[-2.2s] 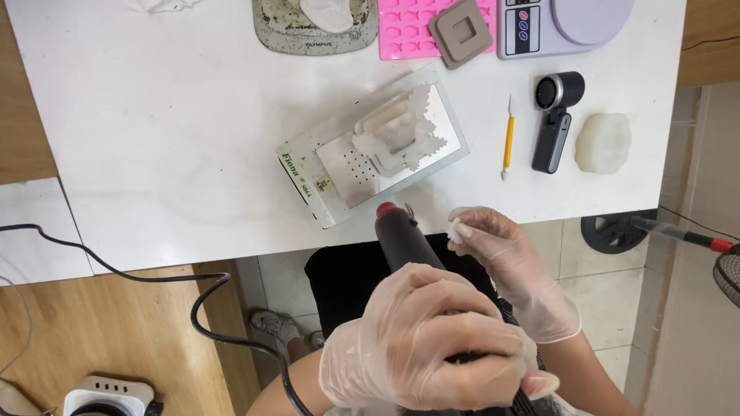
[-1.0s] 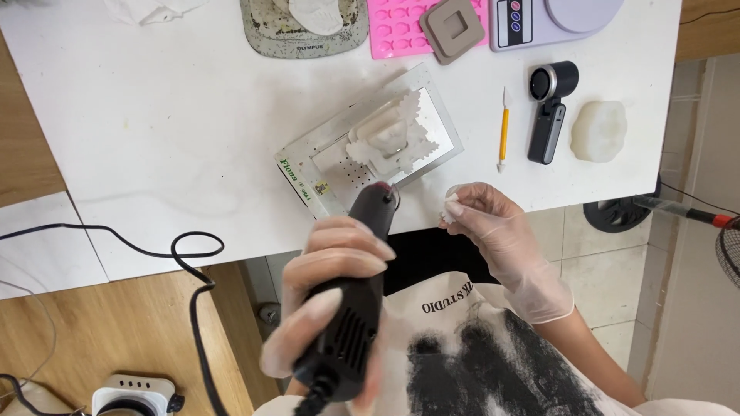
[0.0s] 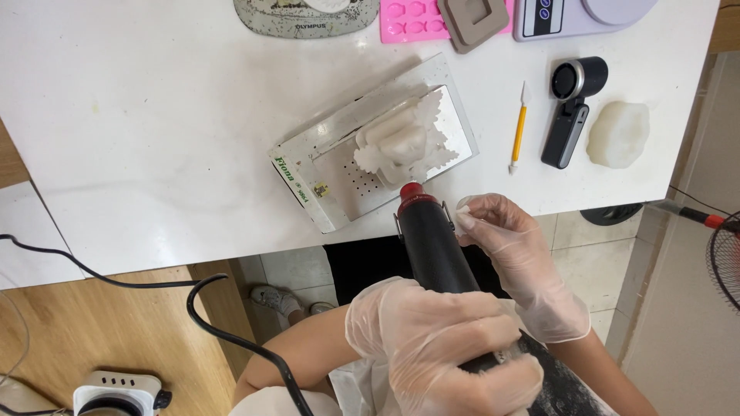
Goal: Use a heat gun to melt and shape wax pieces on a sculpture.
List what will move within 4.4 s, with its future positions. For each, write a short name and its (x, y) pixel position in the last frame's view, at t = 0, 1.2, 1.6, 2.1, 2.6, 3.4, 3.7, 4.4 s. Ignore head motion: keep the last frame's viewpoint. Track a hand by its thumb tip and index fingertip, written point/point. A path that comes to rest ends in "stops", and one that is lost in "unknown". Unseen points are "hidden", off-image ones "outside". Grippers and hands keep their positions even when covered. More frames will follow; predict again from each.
black heat gun with red nozzle: (445, 277) (421, 250) (405, 241) (397, 234) (381, 236) (380, 241) (378, 246) (233, 196)
small white wax piece: (461, 220) (455, 199) (441, 188) (435, 188) (414, 179) (409, 177) stops
left hand: (507, 352)/(506, 374) (497, 336)/(499, 333) (472, 333)/(482, 344) (468, 326)/(473, 341) (458, 330)/(460, 336) (453, 326)/(457, 336) (438, 336)/(456, 353) (303, 219)/(238, 177)
right hand: (466, 218)/(467, 212) (464, 196)/(464, 192) (458, 188)/(457, 177) (443, 192)/(448, 183) (421, 178)/(451, 172) (408, 176)/(458, 173) (411, 173)/(445, 169) (410, 171)/(444, 154)

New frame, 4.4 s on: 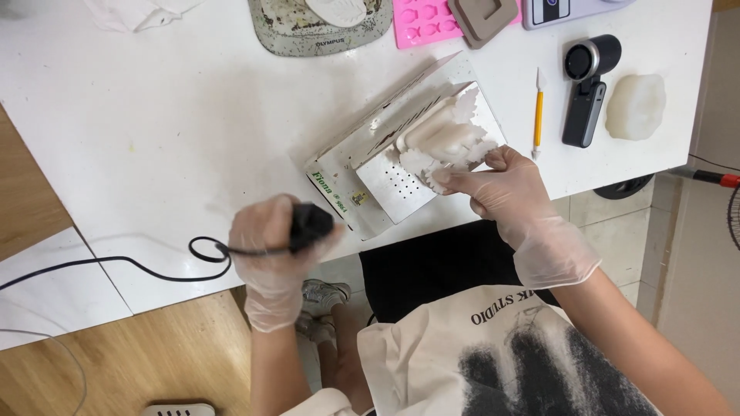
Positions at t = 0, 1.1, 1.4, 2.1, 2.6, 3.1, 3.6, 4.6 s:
black heat gun with red nozzle: (303, 229) (242, 205) (234, 209) stops
small white wax piece: (438, 179) (439, 193) (440, 196) (445, 199) (450, 199) (461, 196) stops
left hand: (355, 240)/(292, 208) (291, 166)/(258, 162) (315, 217)/(258, 187) (389, 214)/(432, 169) (383, 208)/(427, 155) (384, 204)/(429, 154) (384, 204)/(426, 153) (382, 202)/(425, 149)
right hand: (445, 179)/(471, 157) (433, 179)/(450, 163) (435, 177)/(453, 163) (435, 182)/(449, 166) (438, 180)/(459, 167) (480, 168)/(508, 178) (491, 171)/(514, 182) (496, 173)/(513, 185)

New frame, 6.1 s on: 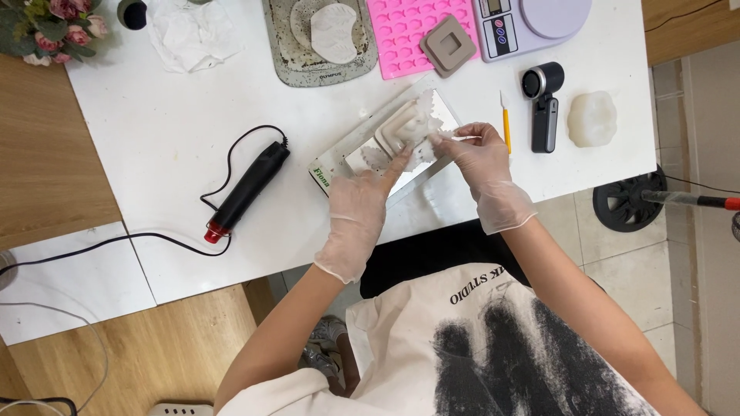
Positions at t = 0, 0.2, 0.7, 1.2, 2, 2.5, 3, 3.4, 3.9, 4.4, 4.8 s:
left hand: (369, 186)/(407, 144) (368, 189)/(406, 146) (370, 186)/(406, 145) (368, 186)/(405, 144) (371, 182)/(407, 141) (369, 182)/(406, 141) (349, 197)/(344, 160) (384, 194)/(372, 168) (399, 172)/(405, 185) (396, 165)/(414, 187) (378, 174)/(396, 190)
right hand: (436, 137)/(458, 133) (434, 136)/(459, 130) (430, 134)/(459, 126) (431, 133)/(457, 127) (427, 138)/(457, 125) (448, 129)/(464, 125) (436, 186)/(410, 150) (433, 187)/(400, 151) (433, 185)/(398, 151) stops

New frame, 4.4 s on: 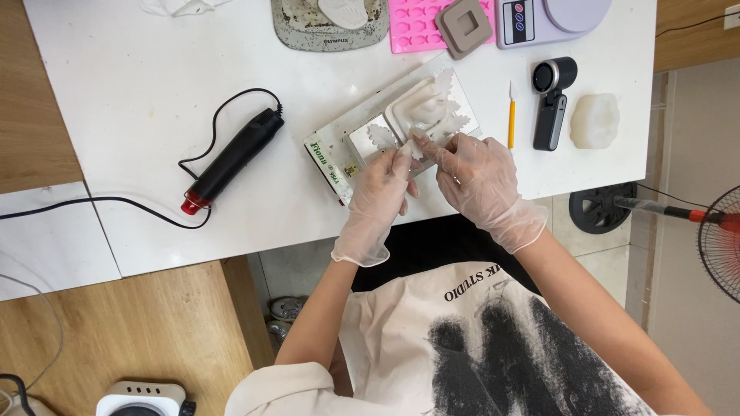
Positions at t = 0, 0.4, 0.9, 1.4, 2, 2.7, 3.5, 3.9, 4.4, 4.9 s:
small white wax piece: hidden hidden (455, 148) (447, 175) (500, 101) (526, 2) outside stops
small white wax piece: (380, 136) (380, 136) (380, 136) (380, 136) (376, 134) (555, 129) (707, 152) (644, 42) (500, 123) (490, 114)
left hand: (407, 147)/(421, 172) (387, 154)/(402, 174) (360, 154)/(370, 163) (340, 143)/(325, 120) (376, 144)/(363, 130) (462, 156)/(522, 143) (592, 153)/(618, 144) (330, 186)/(302, 182) (404, 185)/(360, 111) (406, 172)/(359, 125)
right hand: (443, 169)/(414, 133) (442, 167)/(413, 135) (456, 160)/(456, 143) (459, 177)/(450, 173) (519, 99)/(511, 96) (531, 6)/(531, 0) (605, 148)/(666, 117) (622, 42)/(613, 40) (504, 117)/(492, 120) (496, 109)/(486, 112)

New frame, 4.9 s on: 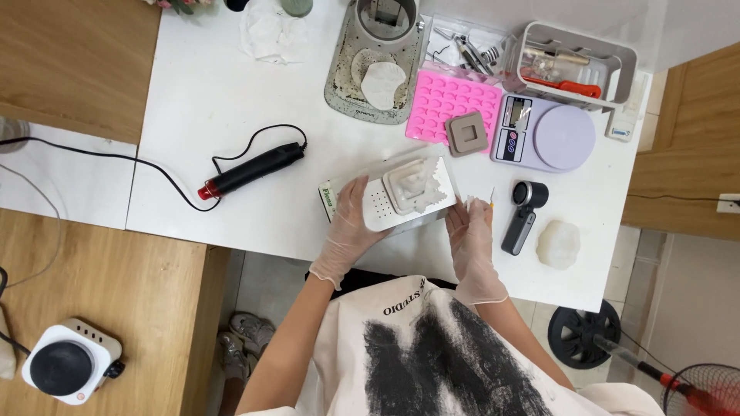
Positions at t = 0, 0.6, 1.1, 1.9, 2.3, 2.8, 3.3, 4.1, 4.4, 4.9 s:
black heat gun with red nozzle: (252, 170) (252, 170) (228, 198) (229, 256) (297, 279) (306, 208) (303, 167) (330, 208) (336, 222) (321, 213)
small white wax piece: (469, 203) (481, 196) (519, 241) (482, 251) (472, 247) (455, 251) (465, 205) (461, 179) (452, 168) (478, 185)
white wax sculpture on square base: (413, 186) (408, 185) (403, 178) (403, 178) (403, 178) (403, 178) (403, 178) (404, 174) (400, 173) (398, 169)
perforated silver metal tin: (401, 196) (393, 200) (386, 190) stops
left hand: (391, 227)/(363, 176) (373, 233)/(327, 174) (235, 202)/(230, 186) (284, 258)/(249, 204) (313, 287)/(284, 229) (291, 221)/(285, 199) (318, 146)/(316, 141) (367, 206)/(372, 191) (368, 219)/(366, 209) (336, 198)/(329, 187)
right hand: (478, 203)/(471, 203) (488, 194)/(481, 192) (526, 237)/(522, 238) (491, 249)/(490, 252) (482, 242)/(480, 243) (457, 249)/(455, 246) (472, 198)/(462, 211) (468, 171)/(455, 177) (460, 159)/(447, 164) (487, 178)/(476, 184)

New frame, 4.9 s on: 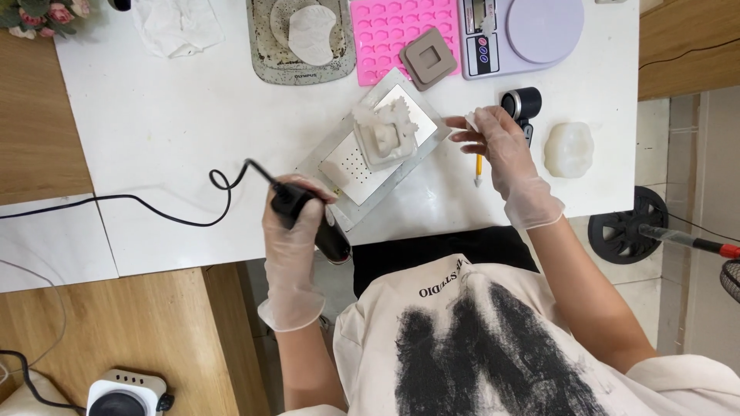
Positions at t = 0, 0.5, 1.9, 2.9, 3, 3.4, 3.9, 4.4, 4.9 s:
black heat gun with red nozzle: (310, 222) (309, 246) (452, 186) (445, 178) (453, 186) (457, 213) (428, 222) (450, 246) (449, 224)
small white wax piece: (472, 120) (474, 137) (481, 160) (478, 160) (478, 161) (479, 163) (476, 166) (481, 163) (488, 158)
left hand: (320, 199)/(309, 186) (213, 344)/(272, 244) (504, 237)/(526, 223) (506, 205)/(530, 195) (509, 229)/(535, 211) (504, 266)/(524, 255) (458, 267)/(481, 268) (493, 282)/(512, 270) (486, 257)/(504, 247)
right hand: (480, 110)/(469, 120) (480, 127)/(472, 138) (484, 149)/(483, 163) (480, 147)/(482, 161) (481, 148)/(482, 162) (482, 151)/(482, 164) (480, 154)/(478, 169) (486, 150)/(481, 167) (492, 145)/(487, 162)

